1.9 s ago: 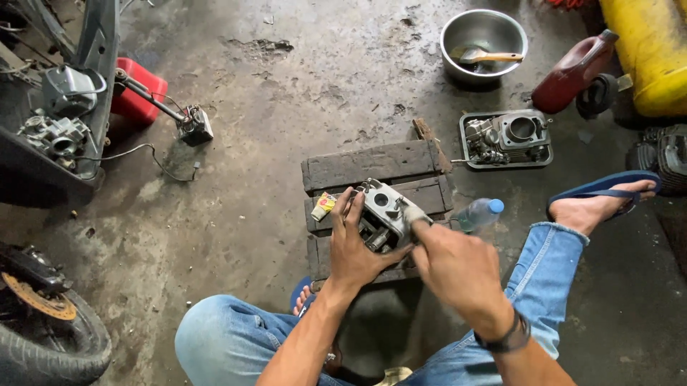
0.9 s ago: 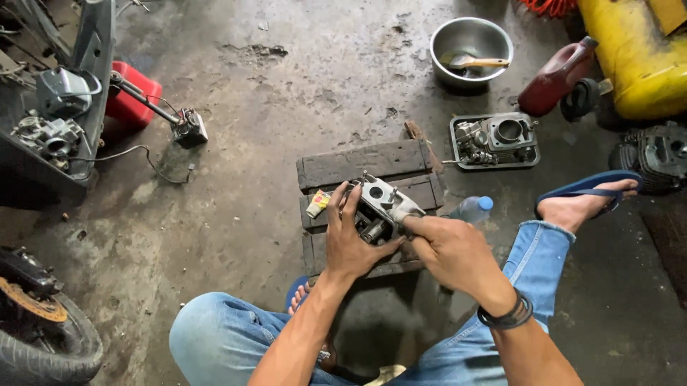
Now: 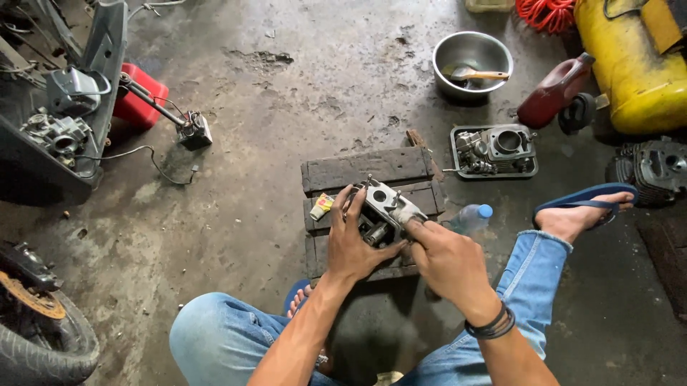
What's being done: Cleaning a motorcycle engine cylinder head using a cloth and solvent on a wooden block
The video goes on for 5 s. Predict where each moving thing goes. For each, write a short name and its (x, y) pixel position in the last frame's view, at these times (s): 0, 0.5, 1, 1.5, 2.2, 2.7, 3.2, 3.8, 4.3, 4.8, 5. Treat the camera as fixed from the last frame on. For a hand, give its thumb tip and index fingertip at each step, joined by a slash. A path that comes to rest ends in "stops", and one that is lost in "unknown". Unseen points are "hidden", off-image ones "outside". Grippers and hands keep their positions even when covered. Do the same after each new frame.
dirty grey cloth: (410, 220) (408, 217) (408, 221) (407, 224) (407, 231) (401, 227) (390, 229) (411, 230) (400, 250) (404, 250) (407, 249)
left hand: (406, 242)/(364, 189) (406, 240)/(364, 188) (407, 241)/(365, 188) (403, 244)/(365, 189) (402, 246)/(362, 190) (397, 245)/(359, 191) (393, 252)/(355, 201) (395, 249)/(354, 202) (397, 250)/(354, 201) (398, 253)/(358, 204) (399, 253)/(361, 206)
right hand: (418, 244)/(405, 228) (415, 238)/(398, 224) (428, 246)/(407, 230) (427, 248)/(404, 228) (428, 252)/(404, 230) (413, 254)/(401, 232) (403, 258)/(389, 223) (415, 252)/(414, 235) (394, 275)/(397, 254) (398, 279)/(402, 248) (405, 274)/(407, 246)

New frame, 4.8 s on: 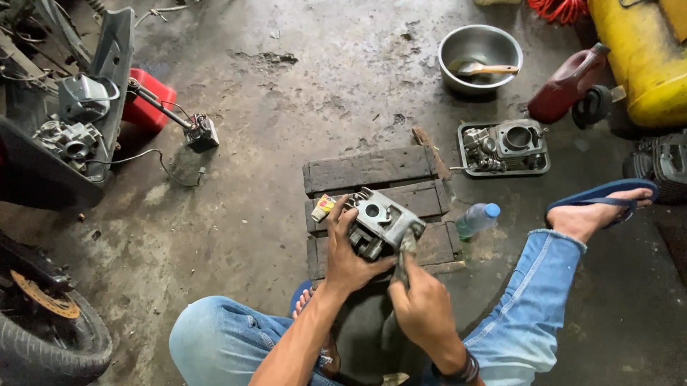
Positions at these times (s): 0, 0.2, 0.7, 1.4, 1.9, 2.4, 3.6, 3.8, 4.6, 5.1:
dirty grey cloth: (405, 255) (408, 254) (407, 249) (406, 250) (406, 246) (409, 231) (412, 243) (418, 225) (412, 235) (411, 238)
left hand: (399, 258)/(356, 210) (398, 259)/(359, 212) (391, 248)/(358, 210) (391, 246)/(358, 206) stops
right hand: (398, 284)/(403, 253) (405, 280)/(408, 251) (404, 275)/(407, 247) (399, 281)/(407, 249) (400, 276)/(404, 246) (409, 259)/(410, 227) (419, 274)/(415, 247) (422, 249)/(422, 227) (415, 266)/(413, 243) (415, 268)/(414, 241)

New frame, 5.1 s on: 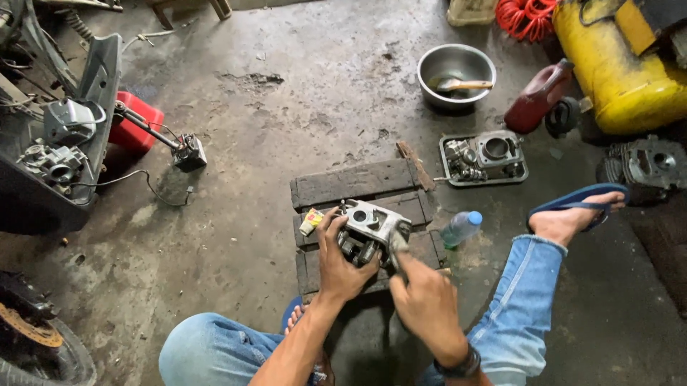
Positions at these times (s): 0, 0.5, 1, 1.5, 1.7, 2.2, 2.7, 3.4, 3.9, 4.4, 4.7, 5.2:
silver metal cylinder head: (371, 233) (369, 233) (368, 231) (364, 229) (359, 225) (359, 213) (387, 229) (389, 229) (396, 232) (385, 214) (379, 198) (387, 213)
dirty grey cloth: (397, 250) (398, 234) (399, 230) (389, 233) (386, 235) (395, 215) (411, 243) (408, 262) (425, 281) (474, 248) (489, 213) (413, 215)
left hand: (379, 255)/(347, 217) (377, 255)/(345, 217) (378, 253)/(345, 214) (371, 250)/(337, 212) (369, 246)/(331, 208) (375, 235)/(335, 196) (394, 249)/(355, 208) (396, 253)/(359, 217) (391, 259)/(360, 201) (366, 215)/(347, 180) (362, 206)/(344, 163) (377, 215)/(359, 183)
right hand: (402, 279)/(400, 253) (404, 260)/(400, 232) (403, 258)/(398, 223) (392, 262)/(396, 227) (389, 261)/(391, 229) (398, 233)/(398, 202) (412, 267)/(408, 236) (407, 283)/(411, 248) (421, 290)/(427, 264) (473, 240)/(482, 210) (482, 223)/(496, 187) (411, 242)/(410, 210)

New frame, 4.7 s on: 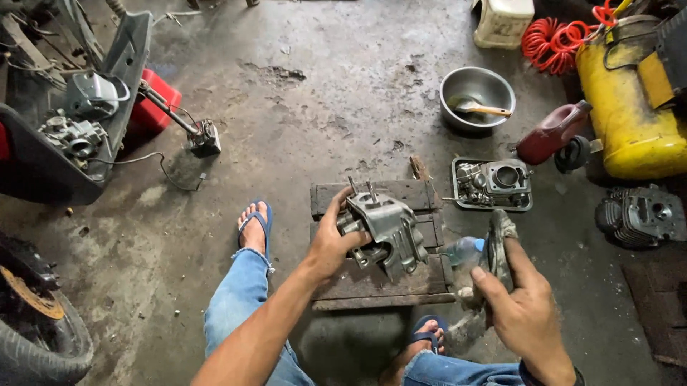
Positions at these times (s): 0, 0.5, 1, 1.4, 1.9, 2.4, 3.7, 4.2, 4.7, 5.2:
silver metal cylinder head: (384, 231) (389, 243) (394, 250) (392, 249) (391, 248) (393, 255) (394, 255) (394, 252) (395, 253) (390, 245)
dirty grey cloth: (488, 264) (416, 254) (405, 253) (407, 247) (403, 248) (407, 265) (407, 255) (421, 250) (407, 258) (456, 266)
left hand: (367, 238)/(354, 188) (379, 246)/(364, 208) (386, 252)/(364, 213) (387, 251)/(362, 213) (384, 249)/(361, 213) (386, 253)/(367, 213) (389, 258)/(368, 214) (392, 259)/(363, 212) (391, 258)/(363, 212) (390, 266)/(359, 210)
right hand: (481, 275)/(498, 239) (410, 281)/(414, 248) (400, 275)/(408, 252) (400, 270)/(407, 242) (396, 271)/(405, 243) (415, 289)/(407, 266) (413, 284)/(405, 250) (427, 274)/(430, 261) (412, 291)/(408, 261) (457, 288)/(457, 265)

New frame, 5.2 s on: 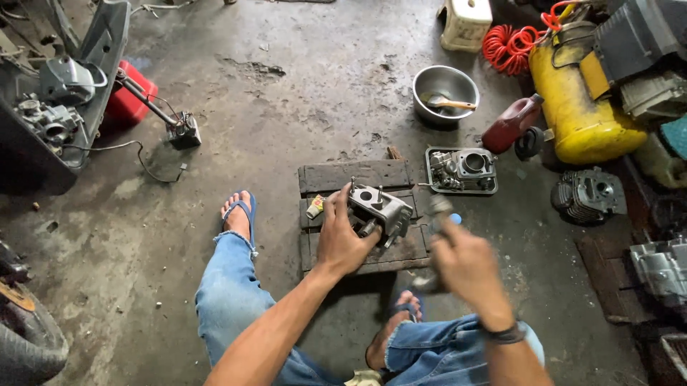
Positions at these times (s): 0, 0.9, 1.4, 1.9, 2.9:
silver metal cylinder head: (378, 214) (364, 217) (364, 216) (372, 208) (372, 212)
dirty grey cloth: (437, 225) (425, 221) (407, 214) (408, 222) (415, 223)
left hand: (379, 233)/(350, 184) (358, 242)/(340, 194) (356, 243)/(338, 195) (362, 232)/(345, 183) (346, 223)/(342, 186)
right hand: (439, 243)/(437, 225) (423, 238)/(426, 222) (406, 230)/(407, 215) (413, 234)/(408, 223) (416, 238)/(418, 225)

